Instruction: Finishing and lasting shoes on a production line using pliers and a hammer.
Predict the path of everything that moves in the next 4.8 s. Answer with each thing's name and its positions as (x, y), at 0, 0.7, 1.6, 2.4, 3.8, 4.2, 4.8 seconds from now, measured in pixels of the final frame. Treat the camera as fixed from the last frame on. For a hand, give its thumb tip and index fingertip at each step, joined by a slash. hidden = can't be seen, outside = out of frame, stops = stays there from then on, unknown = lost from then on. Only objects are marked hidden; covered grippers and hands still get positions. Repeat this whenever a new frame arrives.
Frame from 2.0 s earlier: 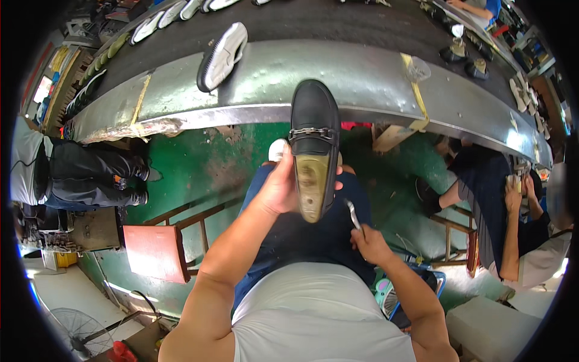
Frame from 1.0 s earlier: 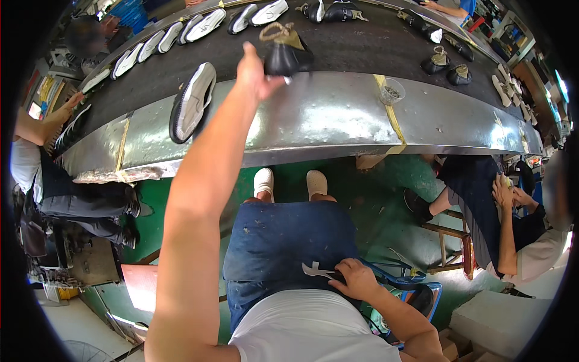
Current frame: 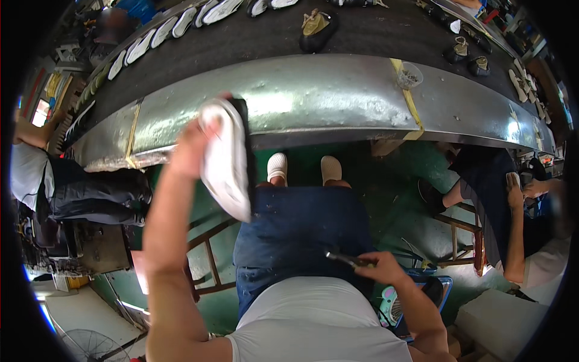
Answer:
metal lasting pliers: (346, 260) (324, 242) (314, 225) (316, 213) (320, 244) (322, 241) (337, 218)
black loafer on a last: (226, 158) (305, 241) (300, 237) (304, 235) (316, 230) (316, 217) (315, 223)
left hand: (220, 120)/(229, 104) (299, 220)/(299, 196) (290, 205)/(292, 194) (297, 212)/(299, 192) (298, 238)/(305, 223) (290, 213)/(301, 213) (309, 226)/(308, 205)
right hand: (360, 267)/(359, 258) (331, 256)/(322, 256) (326, 244)/(330, 236) (317, 230)/(325, 228) (342, 256)/(346, 250) (333, 260)/(336, 254) (347, 237)/(353, 237)

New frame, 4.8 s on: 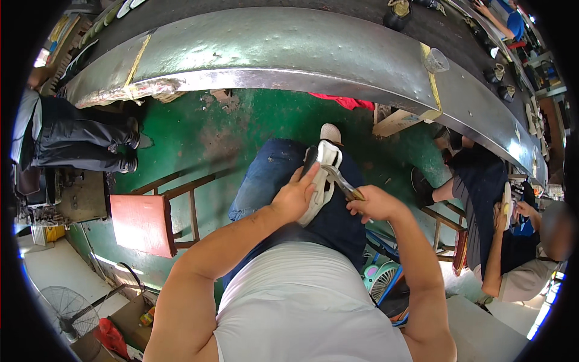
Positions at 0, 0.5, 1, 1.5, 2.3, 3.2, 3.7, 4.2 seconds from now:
metal lasting pliers: (342, 183) (334, 168) (334, 190) (361, 196) (342, 192) (335, 192) (358, 179) (348, 173)
black loafer on a last: (318, 183) (317, 185) (320, 186) (323, 163) (324, 188) (318, 185) stops
left hand: (313, 185)/(316, 163) (305, 191)/(293, 174) (312, 203)/(298, 180) (322, 158)/(313, 122) (320, 181)/(311, 185) (323, 165)/(318, 158) (327, 166)/(318, 160) (331, 176)/(320, 169)
right hand: (349, 204)/(354, 205) (338, 182)/(347, 187) (338, 201)/(342, 205) (354, 216)/(349, 207) (350, 214)/(351, 212) (331, 207)/(325, 212) (361, 193)/(358, 202) (351, 189)/(359, 199)

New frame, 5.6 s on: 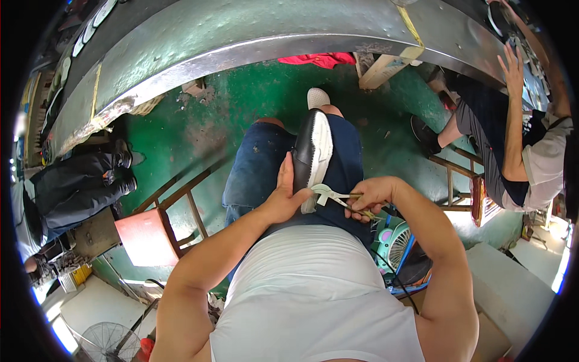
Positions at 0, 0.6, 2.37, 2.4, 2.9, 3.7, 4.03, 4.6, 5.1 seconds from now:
metal lasting pliers: (337, 198) (316, 164) (343, 180) (343, 180) (368, 8) (342, 32) (327, 35) (323, 33) (325, 129)
black loafer on a last: (313, 158) (309, 158) (282, 28) (283, 23) outside outside stops
black loafer on a last: hidden hidden outside outside outside outside outside (203, 3) (214, 20)
black loafer on a last: hidden hidden outside outside outside outside outside (174, 0) (179, 5)
left hand: (309, 192)/(286, 151) (307, 195)/(282, 146) (244, 16)/(295, 19) (246, 12)/(295, 16) outside outside outside (163, 36)/(161, 33) outside
right hand: (353, 211)/(348, 217) (326, 183)/(337, 180) (346, 195)/(356, 191) (346, 195)/(356, 191) (342, 30)/(363, 27) (364, 37)/(366, 20) (359, 42)/(358, 21) (346, 36)/(351, 21) (321, 161)/(324, 154)

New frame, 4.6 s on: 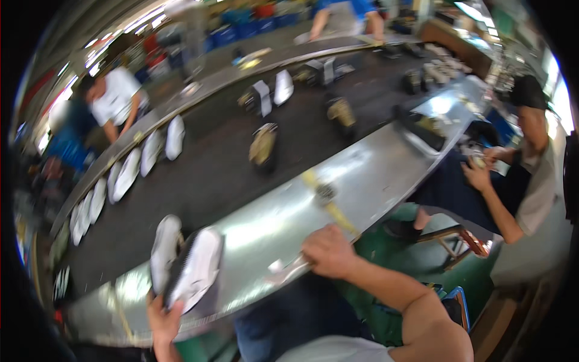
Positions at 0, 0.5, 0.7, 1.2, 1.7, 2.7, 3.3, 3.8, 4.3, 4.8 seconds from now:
metal lasting pliers: (291, 268) (323, 312) (336, 313) (330, 343) (315, 327) (324, 322) (331, 328) (332, 336) (337, 326) (331, 314)
black loafer on a last: (196, 270) (208, 270) (241, 309) (310, 353) (307, 349) (313, 341) (315, 340) (321, 359) (324, 351) (315, 339)
left hand: (183, 301)/(173, 289) (217, 238)/(200, 224) (243, 289)/(223, 257) (300, 342)/(287, 325) (291, 333)/(285, 320) (290, 324)/(285, 307) (306, 323)/(296, 305) outside/(312, 352) (332, 355)/(317, 339) (302, 331)/(302, 327)
right hand: (307, 258)/(305, 248) (330, 333)/(330, 325) (341, 333)/(340, 325) (341, 357)/(334, 353) (326, 338)/(330, 335) (335, 333)/(338, 328) (349, 339)/(350, 333) (332, 354)/(325, 338) (334, 345)/(330, 331) (324, 341)/(329, 328)

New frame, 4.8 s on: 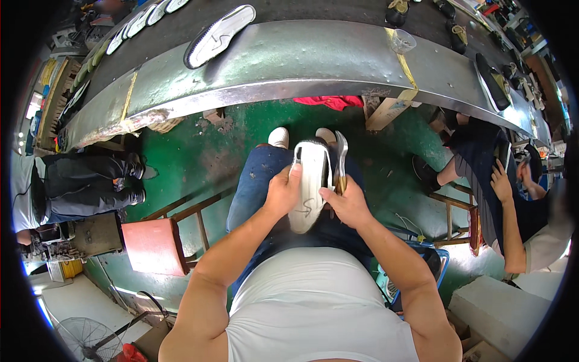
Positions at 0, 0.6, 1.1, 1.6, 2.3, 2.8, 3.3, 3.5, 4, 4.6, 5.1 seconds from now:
metal lasting pliers: (341, 165) (351, 179) (327, 216) (322, 207) (356, 185) (334, 190) (362, 208) (363, 207) (336, 205) (322, 202) (342, 201)
black loafer on a last: (309, 186) (318, 196) (322, 197) (316, 189) (319, 190) (317, 196) (305, 176) (312, 179) (319, 196) (312, 195) (318, 196)
left hand: (302, 169)/(301, 170) (304, 217)/(312, 184) (307, 217)/(303, 195) (293, 195)/(295, 187) (312, 206)/(322, 186) (306, 216)/(291, 193) (299, 193)/(291, 149) (340, 144)/(326, 135) (306, 195)/(304, 195) (298, 179)/(308, 174) (317, 183)/(314, 176)
right hand: (319, 192)/(328, 185) (350, 206)/(350, 198) (351, 226)/(347, 211) (345, 220)/(338, 196) (362, 201)/(364, 198) (338, 210)/(344, 211) (355, 230)/(353, 221) (355, 226)/(354, 217) (349, 225)/(347, 208) (324, 218)/(330, 219) (351, 217)/(344, 223)

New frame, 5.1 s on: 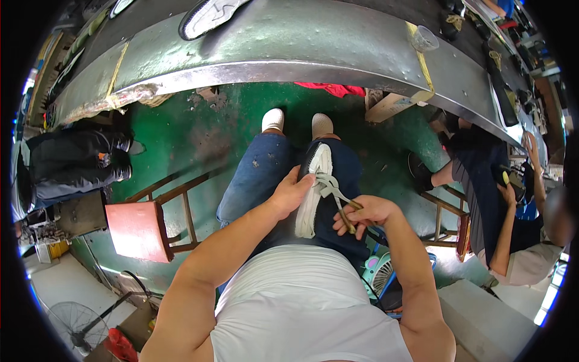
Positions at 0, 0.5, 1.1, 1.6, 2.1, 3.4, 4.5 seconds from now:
metal lasting pliers: (338, 197) (325, 175) (317, 211) (329, 221) (321, 229) (344, 202) (348, 202)
black loafer on a last: (313, 188) (314, 189) (310, 190) (313, 193) (310, 188) outside outside
black loafer on a last: (211, 16) (211, 16) (211, 16) (211, 16) (211, 16) (211, 16) (282, 176)
left hand: (314, 175)/(310, 167) (317, 181)/(305, 173) (317, 182)/(313, 178) (316, 189)/(309, 173) (312, 196)/(301, 171) outside (282, 164)/(268, 124)
right hand: (347, 215)/(338, 219) (334, 190)/(345, 192) (340, 223)/(341, 207) (339, 234)/(342, 227) (337, 238)/(337, 227) (348, 212)/(343, 222) (346, 221)/(341, 220)

